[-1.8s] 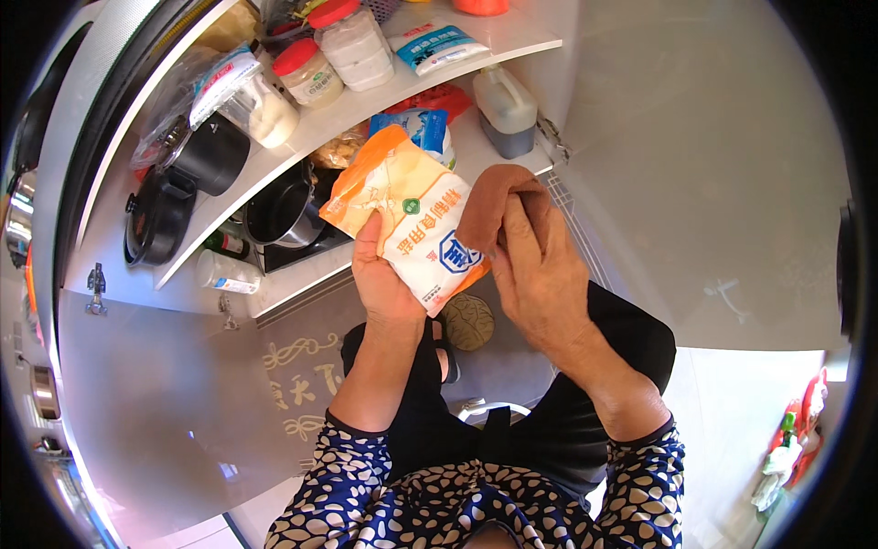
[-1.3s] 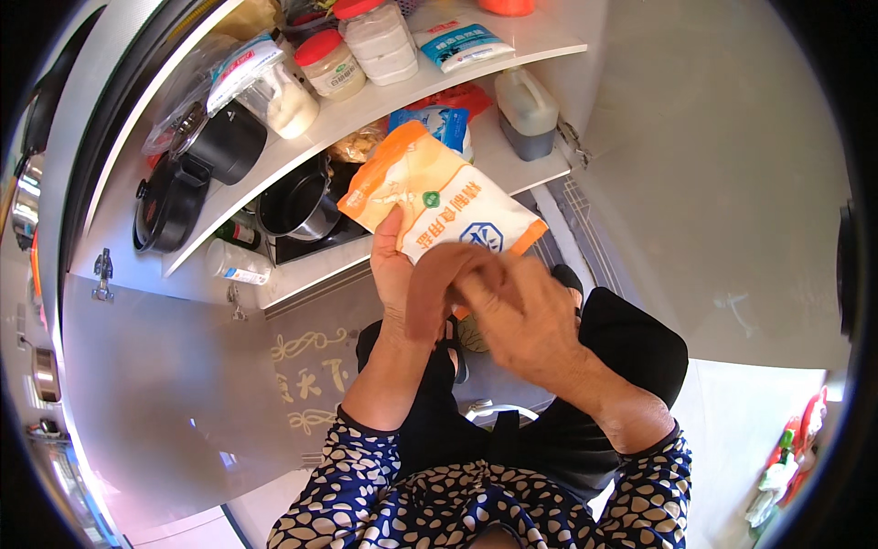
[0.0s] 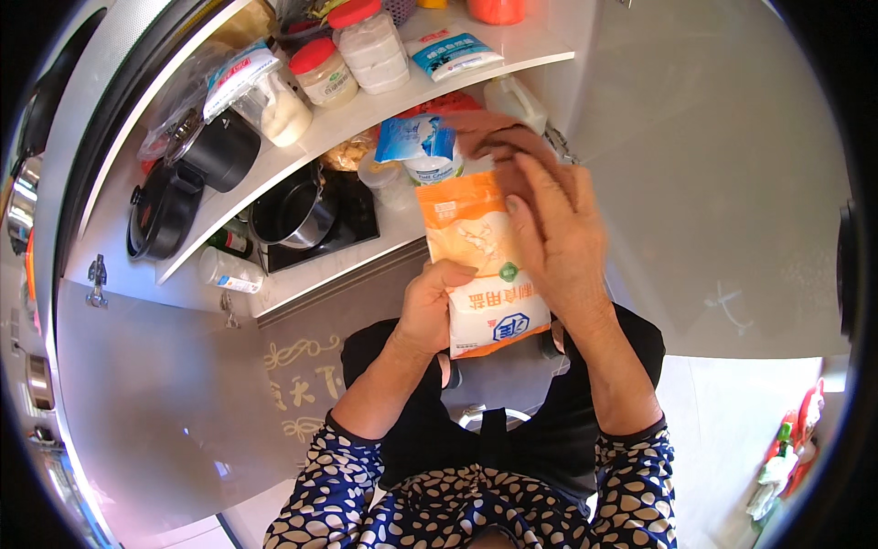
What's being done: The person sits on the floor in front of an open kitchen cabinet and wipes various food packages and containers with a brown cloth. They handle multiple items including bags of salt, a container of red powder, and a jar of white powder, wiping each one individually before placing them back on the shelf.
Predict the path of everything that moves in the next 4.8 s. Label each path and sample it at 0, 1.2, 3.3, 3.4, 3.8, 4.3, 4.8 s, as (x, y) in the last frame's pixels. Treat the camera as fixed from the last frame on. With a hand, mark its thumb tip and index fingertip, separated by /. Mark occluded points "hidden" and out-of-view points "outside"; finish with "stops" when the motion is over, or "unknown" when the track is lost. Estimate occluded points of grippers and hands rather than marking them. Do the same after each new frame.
orange and white salt bag: (480, 266) (480, 229) (406, 247) (407, 249) (442, 254) (437, 244) (414, 231)
brown cloth: (510, 151) (412, 244) (473, 221) (473, 219) (550, 261) (530, 281) (498, 227)
left hand: (460, 274)/(490, 234) (398, 213)/(432, 177) (384, 208)/(431, 173) (386, 207)/(434, 173) (392, 227)/(457, 203) (392, 220)/(452, 196) (381, 214)/(435, 184)
right hand: (517, 205)/(522, 165) (427, 311)/(416, 283) (467, 279)/(463, 238) (465, 282)/(461, 241) (547, 196)/(530, 187) (521, 216)/(510, 214) (504, 273)/(494, 231)

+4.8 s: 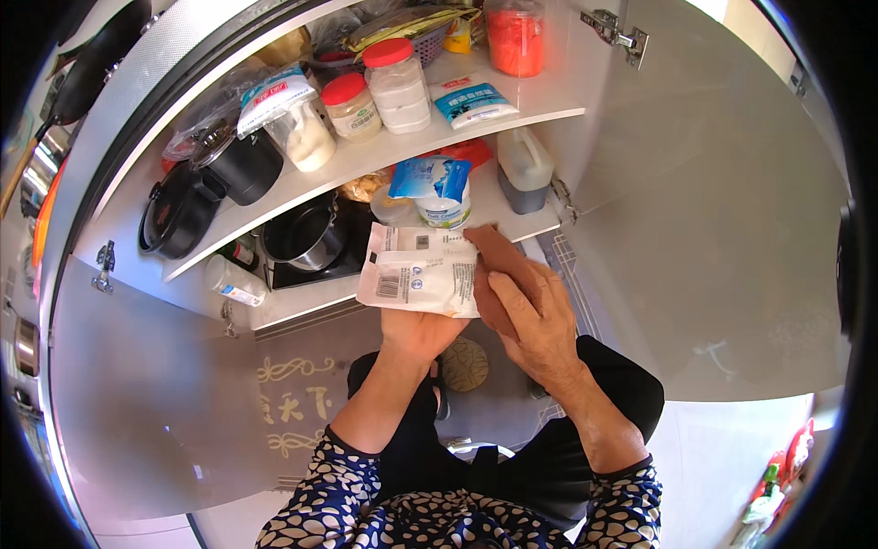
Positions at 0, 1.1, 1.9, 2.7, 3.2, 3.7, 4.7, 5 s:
orange and white salt bag: (428, 270) (513, 223) (469, 88) stops
brown cloth: (499, 272) (595, 296) (571, 293) (564, 302) (560, 304) (553, 301) (521, 268) (484, 272)
blue salt bag: (429, 178) (429, 178) (429, 178) (429, 178) (429, 178) (435, 181) (446, 241) (440, 247)
left hand: (395, 250)/(446, 228) (503, 219)/(501, 205) (464, 80)/(438, 68) (507, 109)/(485, 76) (438, 206)/(432, 219) (422, 186)/(422, 198) (434, 225)/(458, 219) (441, 254)/(468, 239)
right hand: (501, 314)/(496, 276) (610, 268)/(606, 252) (576, 284)/(572, 254) (569, 297)/(567, 263) (564, 300)/(562, 266) (551, 300)/(551, 265) (497, 297)/(514, 245) (469, 303)/(476, 258)

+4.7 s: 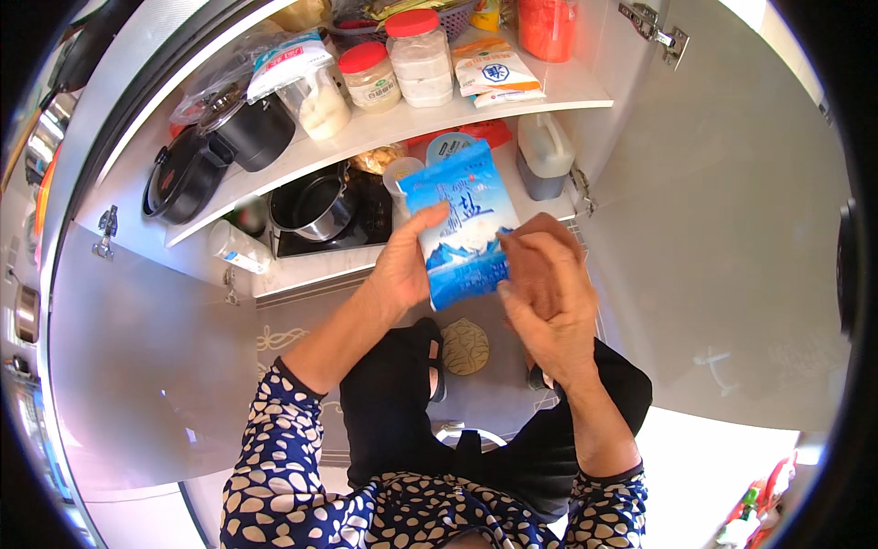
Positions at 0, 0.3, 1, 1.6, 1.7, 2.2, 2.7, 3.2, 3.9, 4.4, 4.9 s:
brown cloth: (535, 261) (496, 261) (510, 232) (471, 220) (476, 221) (443, 286) (507, 240) (461, 269) (476, 234) (506, 225) (542, 242)
blue salt bag: (460, 226) (425, 249) (425, 276) (407, 288) (410, 290) (391, 252) (434, 278) (401, 267) (495, 285) (449, 302) (478, 299)
left hand: (447, 206)/(472, 200) (451, 237)/(481, 223) (430, 236)/(485, 234) (395, 233)/(490, 240) (395, 231)/(490, 235) (378, 217)/(458, 210) (394, 216)/(451, 200) (384, 212)/(448, 199) (408, 230)/(485, 225) (417, 223)/(471, 209) (425, 217)/(483, 211)
right hand: (507, 288)/(530, 236) (477, 291)/(489, 245) (495, 235)/(511, 188) (478, 237)/(472, 197) (475, 238)/(468, 196) (446, 324)/(427, 285) (490, 257)/(513, 199) (444, 315)/(444, 266) (445, 289)/(444, 238) (496, 259)/(517, 204) (518, 250)/(553, 202)

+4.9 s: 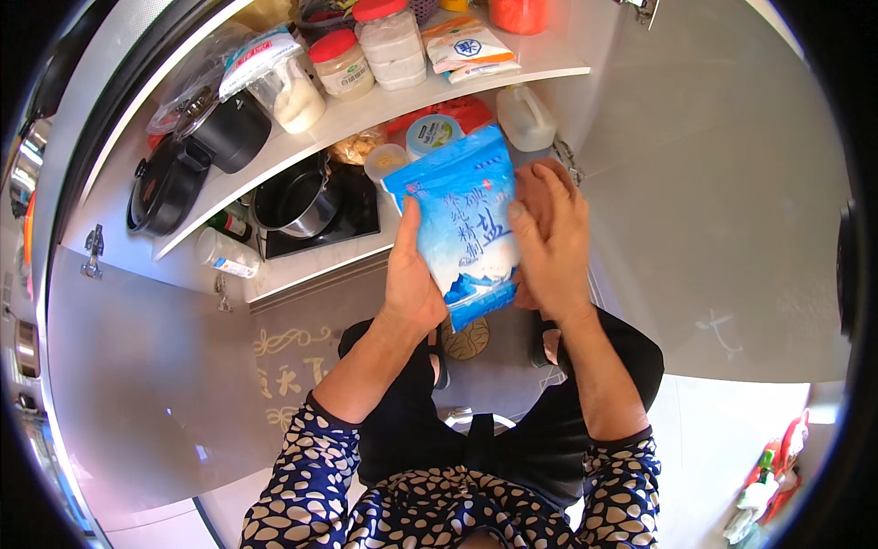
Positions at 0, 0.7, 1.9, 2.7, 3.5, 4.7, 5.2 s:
brown cloth: (532, 209) (424, 287) (413, 271) (527, 322) (532, 197) (424, 282) (501, 211)
blue salt bag: (462, 226) (393, 220) (377, 261) (516, 206) (470, 242) (444, 203) (453, 218)
left hand: (408, 193)/(468, 183) (418, 209)/(454, 213) (429, 226)/(432, 236) (491, 227)/(468, 199) (478, 265)/(498, 222) (423, 217)/(454, 189) (448, 219)/(481, 200)
right hand: (508, 219)/(539, 167) (427, 328)/(402, 271) (411, 320)/(398, 267) (528, 234)/(537, 208) (523, 222)/(527, 186) (440, 350)/(416, 316) (485, 272)/(476, 221)

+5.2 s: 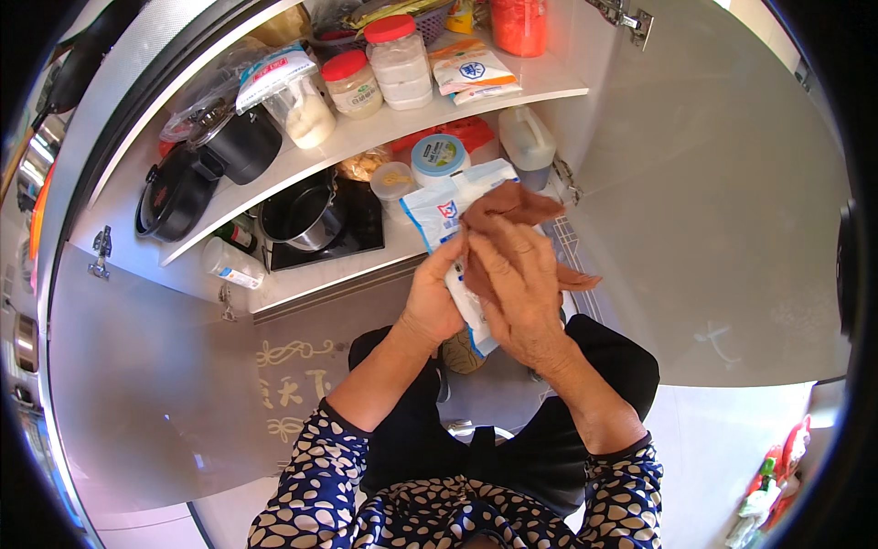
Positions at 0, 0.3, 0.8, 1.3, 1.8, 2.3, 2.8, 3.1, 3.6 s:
brown cloth: (502, 226) (434, 333) (508, 266) (547, 338) (562, 316) (574, 331) (615, 241) (503, 271) (487, 277)
blue salt bag: (457, 233) (429, 232) (485, 255) (514, 274) (515, 289) (527, 309) (511, 311) (505, 343) (467, 267)
left hand: (452, 235)/(483, 217) (382, 209)/(427, 195) (448, 232)/(489, 219) (498, 275)/(469, 245) (514, 289)/(502, 252) (528, 313)/(526, 269) (523, 313)/(515, 278) (521, 322)/(515, 280) (468, 262)/(469, 251)
right hand: (487, 284)/(479, 236) (438, 369)/(415, 341) (476, 277)/(508, 234) (546, 264)/(519, 253) (544, 263)/(546, 244) (549, 275)/(549, 252) (619, 231)/(620, 220) (506, 304)/(495, 270) (476, 329)/(474, 293)

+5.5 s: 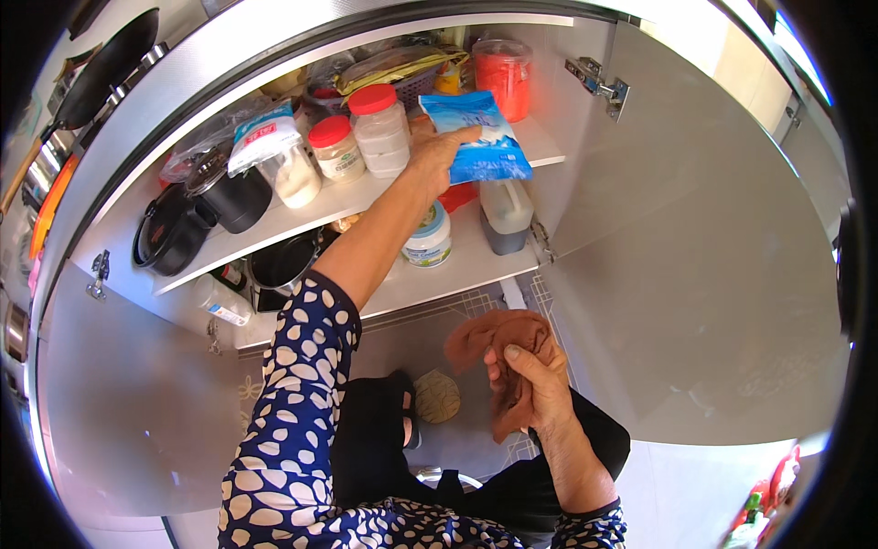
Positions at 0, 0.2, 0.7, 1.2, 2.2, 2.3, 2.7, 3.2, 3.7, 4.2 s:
brown cloth: (505, 354) (512, 355) (507, 352) (510, 354) (514, 332) (513, 328) (522, 340) (533, 347) (539, 353) (574, 329)
blue salt bag: (475, 137) (470, 124) (462, 123) (453, 121) stops
clear tub with red contents: (502, 78) (502, 78) (502, 78) (502, 78) (507, 83) (502, 82) (504, 85) (530, 101) (547, 120) (546, 199)
left hand: (484, 131)/(465, 121) (469, 115)/(449, 105) (454, 115)/(430, 86) (490, 153)/(481, 116) (525, 85)/(473, 53) (526, 81)/(467, 50) (530, 84)/(461, 55) (560, 118)/(490, 82) (574, 148)/(510, 104) (569, 247)/(509, 161)
right hand: (509, 349)/(509, 328) (517, 350)/(510, 339) (514, 357)/(505, 342) (515, 359)/(506, 345) (526, 352)/(505, 329) (529, 350)/(506, 328) (532, 360)/(522, 330) (544, 370)/(531, 344) (547, 362)/(537, 332) (592, 330)/(585, 314)

